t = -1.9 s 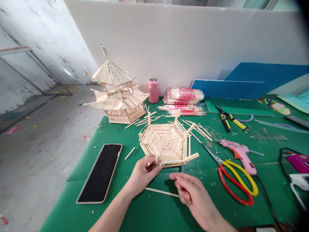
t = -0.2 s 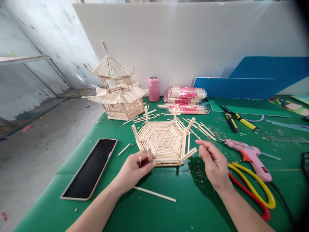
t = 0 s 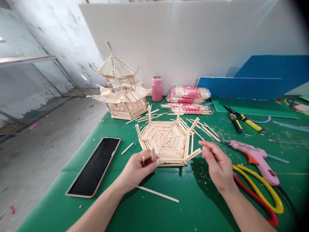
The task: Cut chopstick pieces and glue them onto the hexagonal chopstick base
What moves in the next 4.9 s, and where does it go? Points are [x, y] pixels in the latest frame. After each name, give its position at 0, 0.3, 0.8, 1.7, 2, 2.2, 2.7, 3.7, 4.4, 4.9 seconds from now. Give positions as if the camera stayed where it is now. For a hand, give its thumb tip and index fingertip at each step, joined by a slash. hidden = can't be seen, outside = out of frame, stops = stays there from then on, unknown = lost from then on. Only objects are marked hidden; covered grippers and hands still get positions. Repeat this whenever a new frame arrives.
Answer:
short cut chopstick piece: [143, 160] [143, 160] [143, 160] [144, 160] [144, 160] [143, 159] [144, 160] [144, 159] [172, 189] [174, 186]
left hand: [158, 164]/[159, 162] [158, 163]/[159, 162] [158, 163]/[159, 162] [158, 162]/[159, 162] [158, 163]/[159, 162] [159, 163]/[159, 161] [159, 163]/[159, 161] [159, 163]/[160, 161] [175, 173]/[188, 176] [183, 188]/[181, 186]
right hand: [204, 149]/[200, 144] [204, 150]/[199, 144] [204, 150]/[199, 144] [205, 149]/[199, 144] [205, 150]/[200, 144] [205, 150]/[200, 144] [204, 148]/[200, 144] [205, 148]/[200, 143] [188, 204]/[184, 195] [187, 191]/[178, 190]

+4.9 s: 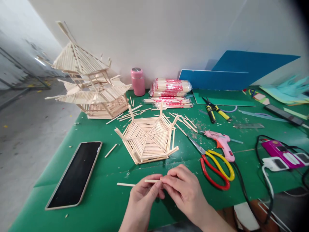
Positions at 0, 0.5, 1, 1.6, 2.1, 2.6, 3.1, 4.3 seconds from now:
short cut chopstick piece: [157, 182] [153, 167] [156, 164] [155, 162] [155, 161] [155, 160] [155, 161] [140, 175]
left hand: [164, 183]/[163, 180] [152, 167]/[154, 169] [155, 164]/[157, 168] [154, 161]/[156, 166] [154, 162]/[156, 165] [155, 161]/[157, 166] [154, 162]/[156, 166] [140, 179]/[142, 174]
right hand: [167, 184]/[160, 185] [181, 162]/[180, 153] [180, 154]/[180, 147] [179, 155]/[179, 148] [178, 156]/[178, 149] [178, 156]/[178, 149] [177, 158]/[176, 153] [170, 162]/[168, 161]

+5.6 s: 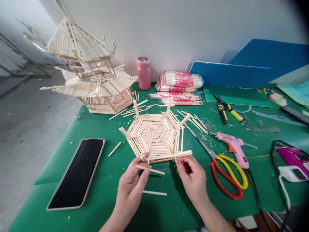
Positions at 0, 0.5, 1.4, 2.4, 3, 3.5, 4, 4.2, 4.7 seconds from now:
short cut chopstick piece: [151, 169] [151, 170] [165, 174] [163, 162] stops
left hand: [147, 170]/[152, 171] [148, 170]/[152, 172] [163, 173]/[165, 175] [164, 164]/[164, 167] stops
right hand: [178, 163]/[178, 164] [178, 162]/[177, 163] [186, 165]/[184, 161] [188, 163]/[186, 157] stops

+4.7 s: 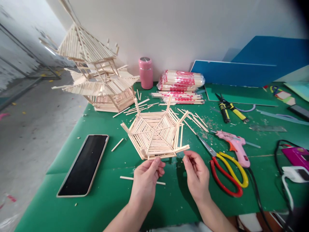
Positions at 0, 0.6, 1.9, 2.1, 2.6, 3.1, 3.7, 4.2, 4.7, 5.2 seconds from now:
short cut chopstick piece: [162, 157] [162, 156] [162, 157] [162, 157] [162, 157] [162, 156] [162, 160] [161, 167] [161, 166] [161, 162]
left hand: [162, 159]/[163, 162] [163, 156]/[163, 161] [162, 158]/[163, 162] [162, 158]/[163, 161] [161, 159]/[162, 162] [162, 159]/[162, 162] [162, 161]/[162, 164] [162, 169]/[162, 169] [154, 168]/[153, 163] [151, 159]/[155, 162]
right hand: [185, 159]/[184, 154] [185, 159]/[183, 154] [185, 159]/[183, 154] [185, 159]/[183, 154] [184, 158]/[183, 154] [184, 159]/[182, 154] [182, 160]/[181, 157] [170, 171]/[164, 166] [167, 169]/[161, 166] [168, 165]/[162, 162]

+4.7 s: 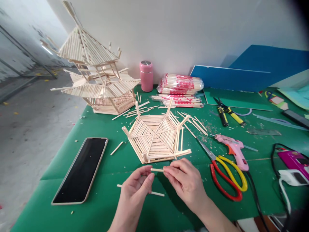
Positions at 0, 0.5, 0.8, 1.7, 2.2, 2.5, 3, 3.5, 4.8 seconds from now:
short cut chopstick piece: [163, 171] [162, 166] [160, 167] [160, 165] [163, 164] [163, 164] [164, 164] [163, 163] [163, 161]
left hand: [156, 173]/[154, 167] [153, 163]/[156, 167] [151, 161]/[155, 163] [152, 160]/[153, 167] [152, 161]/[153, 168] [152, 161]/[153, 168] [151, 161]/[153, 168] [152, 162]/[153, 165] [149, 167]/[146, 150]
right hand: [169, 173]/[162, 170] [169, 170]/[163, 166] [168, 170]/[162, 167] [166, 166]/[160, 164] [158, 173]/[154, 176] [157, 167]/[157, 169] [156, 163]/[157, 166] stops

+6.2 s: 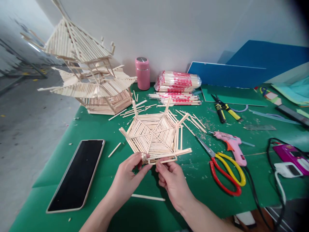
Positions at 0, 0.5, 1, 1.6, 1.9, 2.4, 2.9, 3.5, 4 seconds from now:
hexagonal chopstick base: [153, 133] [153, 133] [154, 135] [153, 135] [151, 143] [147, 156] [150, 156] [152, 155] [154, 153]
short cut chopstick piece: [163, 162] [163, 161] [197, 164] [194, 157] [193, 153] [191, 148] stops
left hand: [149, 164]/[151, 159] [149, 164]/[151, 159] [147, 165]/[149, 161] [147, 163]/[150, 166] [156, 174]/[159, 178] [173, 176]/[176, 180] [174, 175]/[177, 181] [177, 174]/[179, 177] [176, 174]/[179, 169]
right hand: [158, 161]/[158, 166] [158, 161]/[158, 166] [190, 166]/[193, 173] [191, 155]/[184, 146] [185, 150]/[175, 146] [178, 137]/[169, 130] [230, 149]/[227, 141] [239, 155]/[243, 147] [226, 173]/[226, 164]

